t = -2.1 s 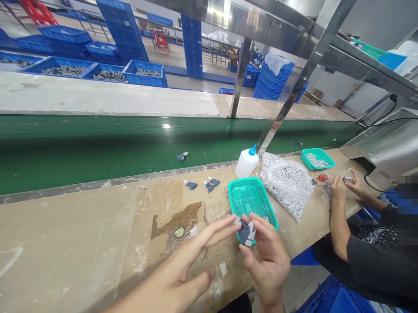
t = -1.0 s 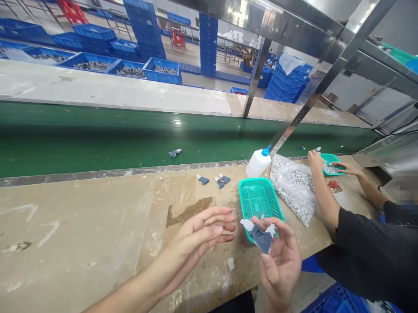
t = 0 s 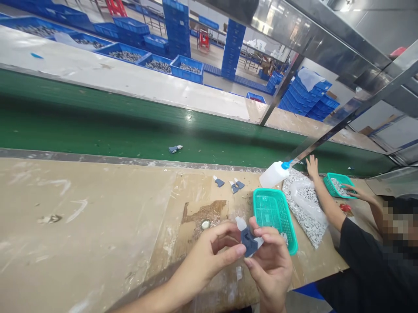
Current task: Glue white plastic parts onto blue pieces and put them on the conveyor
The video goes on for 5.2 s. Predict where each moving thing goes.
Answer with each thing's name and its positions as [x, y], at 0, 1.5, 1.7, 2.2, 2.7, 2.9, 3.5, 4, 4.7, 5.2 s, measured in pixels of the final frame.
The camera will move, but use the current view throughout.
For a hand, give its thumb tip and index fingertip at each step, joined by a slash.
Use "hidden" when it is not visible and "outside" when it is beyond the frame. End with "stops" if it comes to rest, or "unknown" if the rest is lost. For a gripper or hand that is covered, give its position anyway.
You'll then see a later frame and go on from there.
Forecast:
blue piece with white tips: [249, 241] [125, 141] [69, 143] [69, 143] [69, 143] [69, 143] [69, 143] [69, 143] hidden hidden
blue piece with white tip: [175, 149] [195, 186] [213, 203] [212, 201] [203, 210] [193, 210] [171, 214] [168, 215] [175, 215] [188, 221]
small white plastic part: hidden hidden hidden hidden hidden [258, 234] [208, 224] [200, 232] [205, 226] [211, 223]
left hand: [247, 249]/[245, 243] [131, 131]/[116, 128] [183, 175]/[180, 171] [209, 209]/[208, 205] [206, 217]/[210, 212] [200, 219]/[204, 213] [190, 214]/[194, 211] [188, 213]/[193, 209] [193, 215]/[193, 210] [200, 223]/[201, 217]
right hand: [250, 258]/[263, 241] [188, 196]/[194, 189] [203, 215]/[207, 209] [269, 217]/[266, 214] [272, 225]/[271, 221] [260, 236]/[257, 230] [213, 229]/[211, 223] [209, 233]/[200, 227] [213, 231]/[208, 224] [218, 228]/[218, 222]

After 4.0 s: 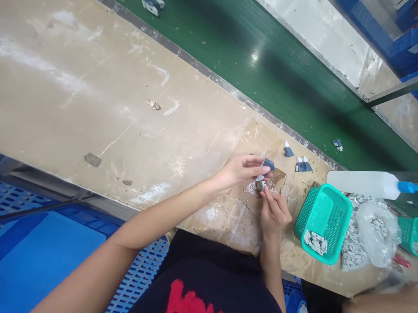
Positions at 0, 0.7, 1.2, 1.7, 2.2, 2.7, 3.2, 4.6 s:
blue piece with white tip: [267, 165] [265, 167] [264, 177] [271, 196] [263, 195] [254, 184] [243, 170] [202, 42]
blue piece with white tip: [338, 144] [338, 144] [338, 144] [338, 144] [338, 144] [338, 144] [338, 144] [250, 84]
small white plastic part: [263, 191] [271, 190] [276, 190] [276, 199] [262, 194] [252, 180] [244, 162] [207, 45]
left hand: [271, 171]/[269, 166] [268, 174]/[265, 167] [265, 183]/[267, 178] [275, 204]/[275, 198] [271, 201]/[272, 198] [270, 195]/[270, 185] [257, 178]/[259, 168] [291, 100]/[283, 94]
right hand: [264, 194]/[265, 186] [271, 197]/[274, 190] [280, 199]/[282, 193] [284, 207]/[290, 201] [281, 208]/[279, 195] [269, 195]/[268, 185] [327, 225]/[316, 210] [307, 232]/[303, 229]

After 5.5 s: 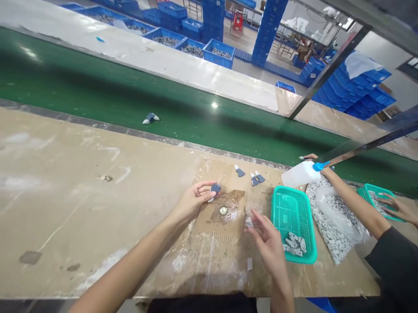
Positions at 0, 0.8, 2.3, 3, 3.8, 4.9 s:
blue piece with white tip: [215, 189] [213, 189] [226, 218] [223, 216] [219, 215] [210, 205]
small white plastic part: [249, 223] [235, 210] [239, 217] [232, 213] [225, 211] [214, 197]
left hand: [219, 194]/[216, 183] [209, 197]/[208, 188] [218, 220]/[223, 214] [216, 220]/[220, 211] [221, 216]/[219, 211] [220, 209]/[222, 199]
right hand: [251, 226]/[250, 211] [227, 217]/[223, 211] [234, 221]/[226, 214] [231, 226]/[216, 214] [227, 217]/[215, 213] [262, 211]/[257, 197]

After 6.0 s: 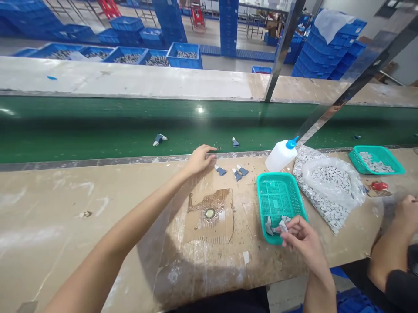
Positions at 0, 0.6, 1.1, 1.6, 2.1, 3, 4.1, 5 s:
blue piece with white tip: [235, 142] [215, 145] [113, 216] [71, 238] [61, 249] [165, 233] [173, 211] [180, 138]
small white plastic part: [283, 227] [262, 255] [194, 222] [155, 233] [152, 237] [135, 240] [184, 201] [123, 179]
left hand: [214, 154]/[216, 149] [226, 149]/[222, 143] [182, 198]/[189, 191] [178, 197]/[178, 190] [179, 199]/[180, 191] [199, 233]/[199, 223] [187, 208]/[186, 200] [186, 139]/[181, 137]
right hand: [281, 232]/[284, 228] [261, 259]/[256, 245] [218, 220]/[216, 211] [213, 218]/[209, 211] [212, 220]/[208, 213] [211, 226]/[205, 220] [257, 214]/[262, 198] [284, 225]/[281, 224]

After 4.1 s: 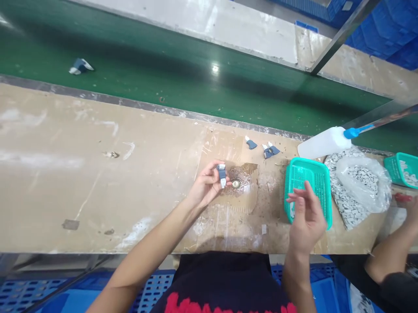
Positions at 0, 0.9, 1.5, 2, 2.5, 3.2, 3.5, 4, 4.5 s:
blue piece with white tip: [222, 175] [220, 94] [96, 83] stops
blue piece with white tip: [251, 143] [251, 143] [244, 145] [225, 179] [223, 184] [221, 177] [220, 176] [225, 176] [234, 186]
small white plastic part: [222, 166] [165, 126] [104, 83] stops
small white plastic part: hidden [306, 209] [277, 211] [252, 198] [250, 184] [239, 183] [238, 183] [238, 182] [244, 187]
left hand: [224, 174]/[221, 165] [221, 97]/[215, 93] [251, 152]/[243, 145] [236, 182]/[232, 179] [228, 186]/[239, 176] [221, 184]/[225, 172] [220, 184]/[225, 171] [227, 183]/[225, 176] [235, 194]/[235, 186]
right hand: [300, 197]/[307, 183] [313, 213]/[307, 210] [287, 216]/[280, 208] [254, 197]/[253, 189] [251, 190]/[250, 183] [240, 191]/[237, 181] [239, 192]/[234, 183] [245, 192]/[240, 183] [250, 194]/[244, 187]

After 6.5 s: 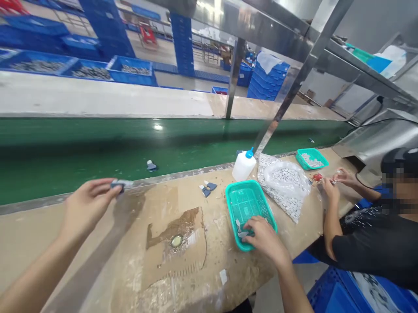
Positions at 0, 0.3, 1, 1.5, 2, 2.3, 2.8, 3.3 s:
blue piece with white tip: [119, 185] [120, 162] [89, 168] stops
blue piece with white tip: [152, 165] [152, 165] [119, 207] [70, 265] [71, 266] [84, 263] [110, 262] [139, 274]
small white plastic part: [127, 183] [127, 160] [100, 165] stops
small white plastic part: hidden [243, 231] [184, 240] [174, 243] [172, 244] [172, 244] [174, 242] [167, 261]
left hand: [126, 186]/[122, 181] [122, 162]/[118, 157] [145, 195]/[149, 204] [115, 245]/[130, 236] [113, 246]/[123, 238] [122, 246]/[131, 238] [146, 247]/[147, 241] [167, 273]/[168, 259]
right hand: [250, 235]/[245, 232] [245, 233]/[246, 235] [188, 246]/[183, 237] [181, 248]/[173, 243] [180, 247]/[172, 245] [179, 248]/[172, 245] [184, 245]/[176, 241] [182, 259]/[163, 261]

